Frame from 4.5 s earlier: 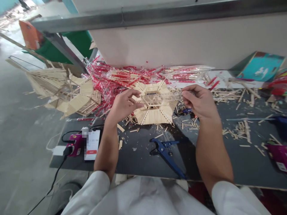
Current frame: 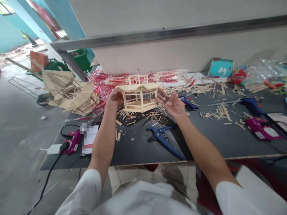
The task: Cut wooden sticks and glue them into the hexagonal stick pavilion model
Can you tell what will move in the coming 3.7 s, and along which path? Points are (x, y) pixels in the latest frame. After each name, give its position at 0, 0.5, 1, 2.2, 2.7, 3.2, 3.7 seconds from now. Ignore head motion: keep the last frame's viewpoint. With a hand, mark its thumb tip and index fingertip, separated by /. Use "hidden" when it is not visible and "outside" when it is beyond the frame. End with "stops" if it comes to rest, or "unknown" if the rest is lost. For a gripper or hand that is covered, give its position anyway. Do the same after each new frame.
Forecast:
hexagonal stick pavilion model: hidden (138, 90) (139, 86) (140, 84) (145, 89) (142, 94) (143, 94)
clear plastic ruler: (167, 98) (163, 107) (164, 102) (177, 98) (170, 107) (167, 110) (166, 110)
right hand: (176, 96)/(172, 96) (171, 97)/(170, 97) (167, 98)/(168, 98) (176, 98)/(174, 100) (170, 108)/(170, 106) (168, 109)/(169, 107) (167, 109)/(167, 107)

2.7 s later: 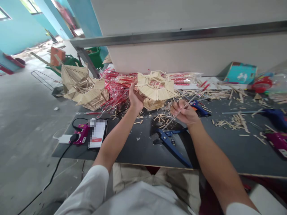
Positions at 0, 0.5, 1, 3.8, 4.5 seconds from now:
hexagonal stick pavilion model: (155, 90) (152, 94) (152, 94) (160, 98) (160, 98)
clear plastic ruler: (182, 110) (178, 113) (177, 112) (176, 89) (173, 105)
left hand: (133, 83)/(137, 80) (132, 87)/(140, 85) (137, 87)/(139, 90) (143, 99)/(144, 90) (144, 102)/(146, 92)
right hand: (182, 111)/(181, 109) (180, 112)/(180, 110) (178, 111)/(178, 109) (176, 89)/(182, 76) (173, 106)/(186, 98)

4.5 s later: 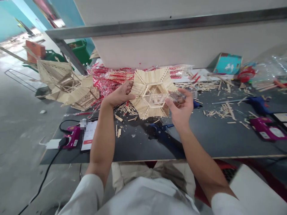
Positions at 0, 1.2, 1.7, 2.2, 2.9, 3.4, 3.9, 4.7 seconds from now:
clear plastic ruler: (166, 99) (168, 102) (171, 103) (171, 103) (172, 104) stops
left hand: (136, 98)/(138, 87) (144, 104)/(145, 108) (147, 105)/(145, 107) (146, 104)/(147, 106) stops
right hand: (166, 100)/(178, 91) (168, 103)/(179, 94) (165, 105)/(176, 98) (165, 105)/(176, 98) (163, 106)/(175, 98) stops

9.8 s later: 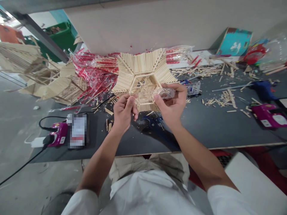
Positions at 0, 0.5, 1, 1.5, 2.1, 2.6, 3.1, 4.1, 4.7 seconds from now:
clear plastic ruler: (166, 93) (165, 94) (163, 93) (163, 94) (165, 94) (165, 94) (166, 94) (154, 72) (174, 86)
left hand: (133, 96)/(135, 99) (132, 95)/(135, 98) (131, 95)/(135, 99) (130, 96)/(136, 99) (132, 96)/(134, 100) (132, 96)/(135, 99) (132, 96)/(134, 100) (127, 75)/(128, 79) (110, 123)/(112, 119)
right hand: (155, 96)/(168, 89) (153, 98)/(167, 88) (153, 97)/(167, 88) (152, 97)/(166, 89) (154, 97)/(168, 89) (155, 97)/(169, 89) (155, 97)/(169, 89) (150, 70)/(161, 64) (169, 83)/(176, 81)

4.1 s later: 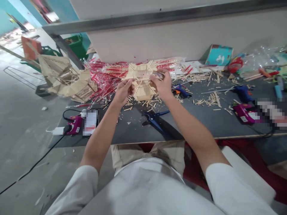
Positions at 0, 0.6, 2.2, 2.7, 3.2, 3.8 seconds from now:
clear plastic ruler: (153, 77) (168, 88) (167, 100) stops
pair of wooden chopsticks: hidden hidden hidden hidden (114, 83) (129, 102)
red and clear chopstick wrapper: hidden hidden hidden hidden (117, 86) (131, 105)
left hand: (133, 79)/(134, 82) (119, 115)/(120, 113) (126, 82)/(125, 82) (102, 47)/(101, 45) (104, 65)/(101, 67) (129, 95)/(128, 94)
right hand: (150, 76)/(159, 72) (164, 86)/(170, 84) (168, 94)/(169, 95) (168, 93)/(170, 94) (169, 93)/(170, 95) (165, 95)/(167, 95)

